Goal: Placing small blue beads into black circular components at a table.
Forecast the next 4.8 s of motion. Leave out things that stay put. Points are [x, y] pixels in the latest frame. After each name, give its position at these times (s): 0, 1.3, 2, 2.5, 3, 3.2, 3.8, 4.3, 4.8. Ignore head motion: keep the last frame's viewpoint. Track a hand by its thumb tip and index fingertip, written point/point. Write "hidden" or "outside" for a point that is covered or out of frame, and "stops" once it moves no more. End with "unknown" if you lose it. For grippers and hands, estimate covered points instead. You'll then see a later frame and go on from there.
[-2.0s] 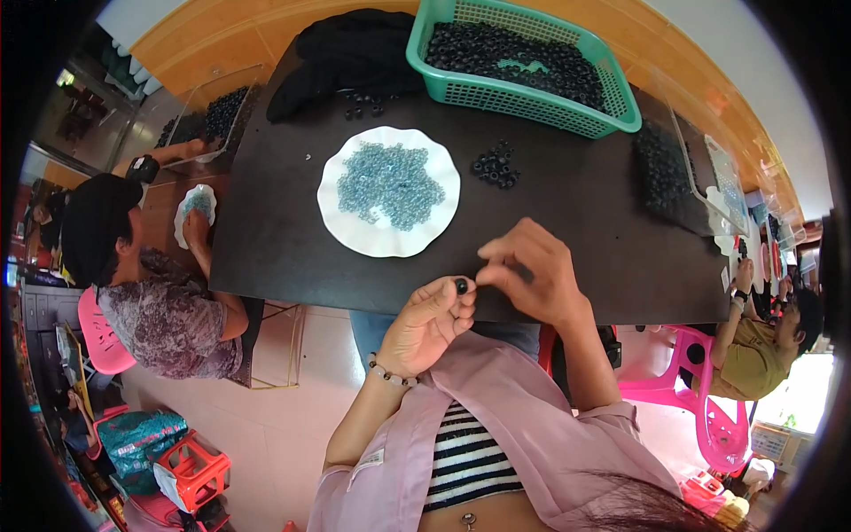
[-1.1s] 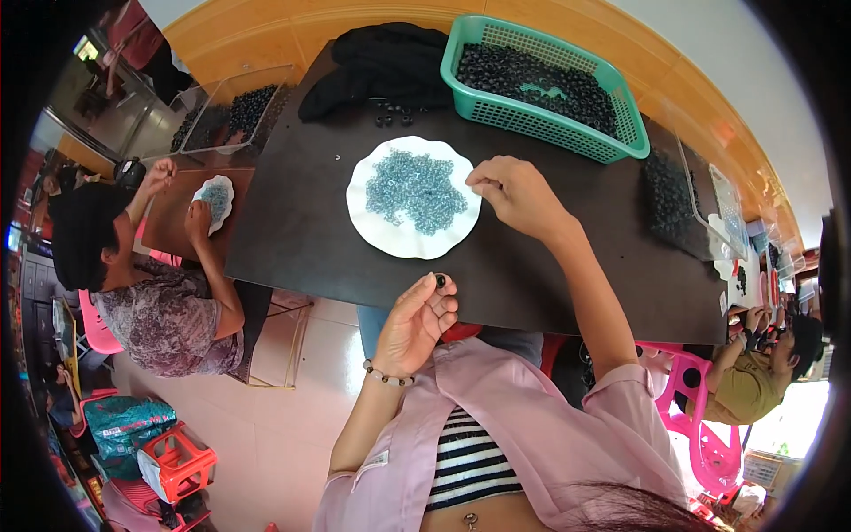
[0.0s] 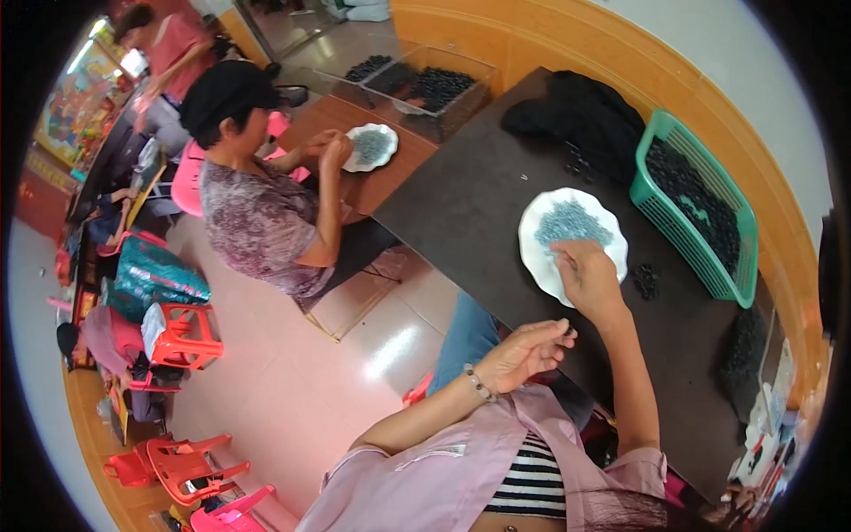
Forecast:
black round housing: [569, 331] [557, 324] [545, 364] [561, 350] [567, 336] [569, 336] [575, 345] [585, 355] [581, 356]
small blue bead: hidden [567, 331] [546, 366] [561, 350] [567, 336] [569, 336] [575, 345] [586, 356] hidden
black ring cap: hidden hidden hidden [657, 302] [661, 303] [662, 319] [625, 347] [597, 358] [589, 359]
left hand: [559, 322]/[569, 334] [549, 326]/[561, 318] [536, 362]/[548, 363] [551, 340]/[564, 350] [558, 326]/[571, 338] [560, 325]/[573, 338] [564, 334]/[575, 346] [576, 348]/[583, 357] [571, 347]/[575, 359]
right hand: [564, 259]/[556, 249] [577, 330]/[576, 312] [573, 371]/[574, 360] [661, 309]/[664, 297] [664, 306]/[663, 301] [668, 321]/[660, 311] [628, 352]/[629, 342] [599, 370]/[607, 360] [591, 372]/[599, 360]

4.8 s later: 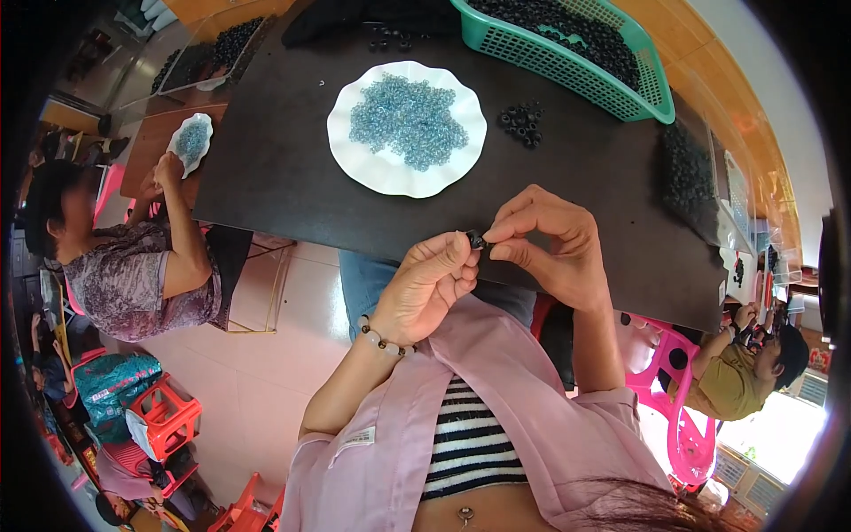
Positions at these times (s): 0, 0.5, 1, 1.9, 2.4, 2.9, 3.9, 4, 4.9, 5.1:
black round housing: [475, 241] [476, 245] [473, 256] [476, 279] [479, 306] [484, 284] [574, 222] [656, 181] hidden hidden
black ring cap: [483, 242] [483, 248] [482, 261] [480, 283] [482, 309] [488, 292] [574, 223] [656, 183] hidden hidden
left hand: [455, 235]/[469, 247] [460, 241]/[469, 252] [459, 249]/[477, 255] [458, 278]/[473, 280] [463, 304]/[479, 303] [465, 290]/[483, 292] [479, 248]/[496, 250] [472, 242]/[489, 240] [458, 233]/[478, 230] [459, 232]/[479, 228]
right hand: [494, 257]/[496, 239] [491, 261]/[493, 241] [483, 281]/[458, 239] [481, 290]/[459, 265] [478, 319]/[460, 292] [486, 319]/[464, 265] [576, 229]/[579, 209] [656, 190]/[658, 171] [553, 131]/[547, 115] [542, 127]/[536, 110]

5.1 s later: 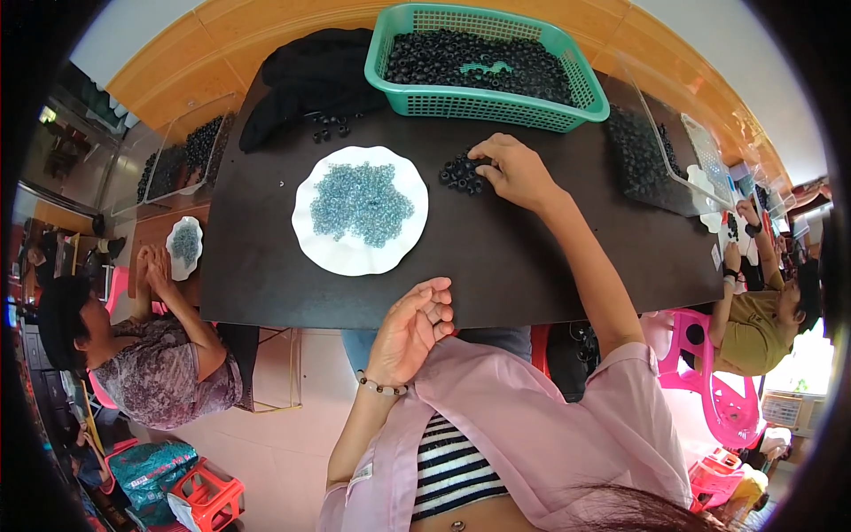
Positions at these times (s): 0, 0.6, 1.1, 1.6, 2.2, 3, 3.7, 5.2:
black round housing: [477, 164] [471, 256] [443, 303] [443, 307] [439, 308] [405, 305] stops
left hand: [425, 291]/[444, 283] [429, 284]/[456, 286] [425, 300]/[449, 293] [425, 303]/[445, 297] [424, 303]/[449, 300] [393, 305]/[414, 302] [398, 305]/[420, 304] [396, 306]/[409, 310]
right hand: [487, 168]/[476, 154] [483, 259]/[471, 223] [459, 306]/[437, 279] [458, 314]/[433, 285] [455, 313]/[431, 283] [445, 212]/[431, 202] [362, 226]/[355, 227] [405, 301]/[405, 299]

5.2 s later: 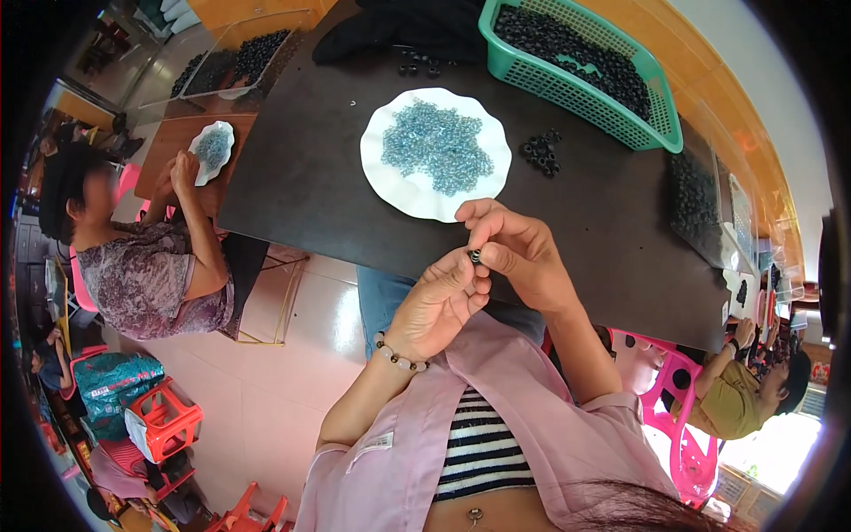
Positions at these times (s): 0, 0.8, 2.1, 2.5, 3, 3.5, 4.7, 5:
black round housing: [475, 257] [484, 260] [480, 257] [484, 259] [507, 268] [513, 282] [518, 292] [522, 297]
small blue bead: [476, 254] hidden [480, 257] [484, 259] [508, 268] [514, 282] hidden hidden
black ring cap: hidden hidden [553, 137] [570, 147] [538, 261] [530, 284] [532, 294] [535, 301]
left hand: [461, 256]/[471, 265] [471, 262]/[488, 256] [469, 254]/[489, 253] [473, 257]/[491, 257] [494, 266]/[510, 267] [496, 278]/[511, 284] [503, 291]/[515, 292] [504, 293]/[517, 299]
right hand: [483, 251]/[479, 250] [493, 264]/[485, 241] [557, 142]/[562, 136] [576, 152]/[573, 150] [549, 260]/[545, 253] [537, 286]/[537, 278] [540, 297]/[538, 288] [546, 302]/[542, 291]

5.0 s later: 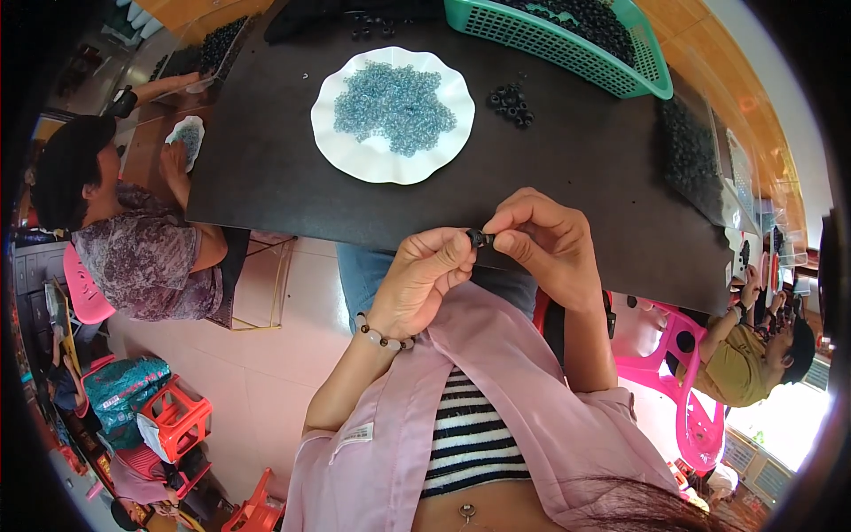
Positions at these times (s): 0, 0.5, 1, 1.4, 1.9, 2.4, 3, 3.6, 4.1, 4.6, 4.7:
black round housing: [476, 238] [475, 234] [470, 227] [460, 216] [461, 219] [461, 227] [463, 211] [488, 220] hidden hidden hidden
black ring cap: [487, 239] [484, 234] [479, 231] [469, 221] [467, 224] [466, 232] [468, 219] [490, 227] hidden hidden hidden
left hand: [456, 234]/[473, 241] [457, 230]/[472, 238] [461, 225]/[470, 223] [440, 214]/[460, 228] [447, 219]/[461, 235] [447, 228]/[464, 237] [446, 212]/[464, 223] [459, 219]/[482, 225] [459, 212]/[479, 199] [454, 217]/[473, 202] [454, 218]/[473, 204]
right hand: [497, 240]/[494, 230] [490, 238]/[490, 227] [482, 224]/[465, 208] [470, 224]/[446, 208] [468, 226]/[444, 211] [465, 232]/[444, 218] [473, 229]/[449, 198] [499, 237]/[477, 207] [741, 134]/[746, 126] [574, 114]/[573, 102] [549, 125]/[545, 110]

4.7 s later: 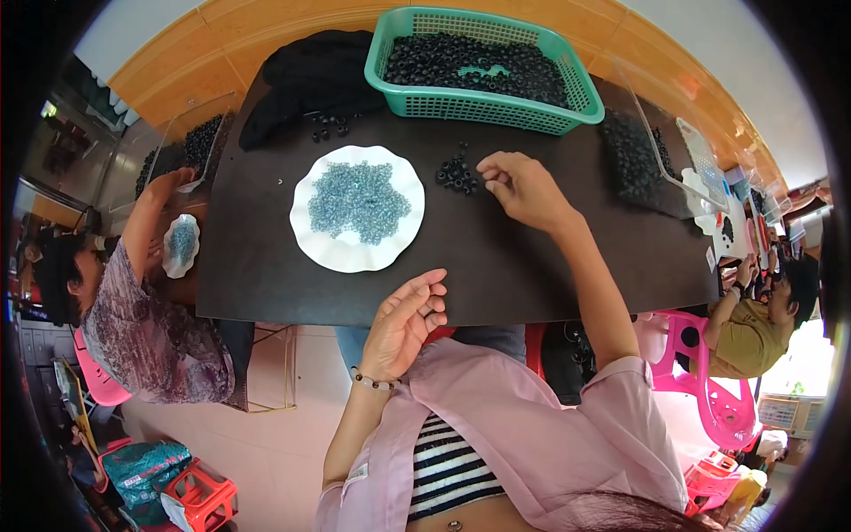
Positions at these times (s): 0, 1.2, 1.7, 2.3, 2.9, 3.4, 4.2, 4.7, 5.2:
black round housing: hidden [429, 263] [428, 272] [422, 275] [410, 276] [389, 280] [396, 283] [394, 272] [402, 275]
left hand: [423, 289]/[440, 273] [410, 266]/[432, 269] [410, 270]/[429, 274] [407, 270]/[432, 272] [395, 277]/[417, 277] [374, 278]/[397, 279] [379, 282]/[404, 284] [379, 274]/[399, 275] [387, 278]/[406, 281]
right hand: [495, 181]/[487, 168] [440, 275]/[430, 251] [438, 279]/[424, 257] [433, 282]/[421, 261] [424, 275]/[416, 256] [402, 217]/[394, 213] [347, 218]/[344, 217] [399, 260]/[394, 257] [410, 270]/[400, 262]

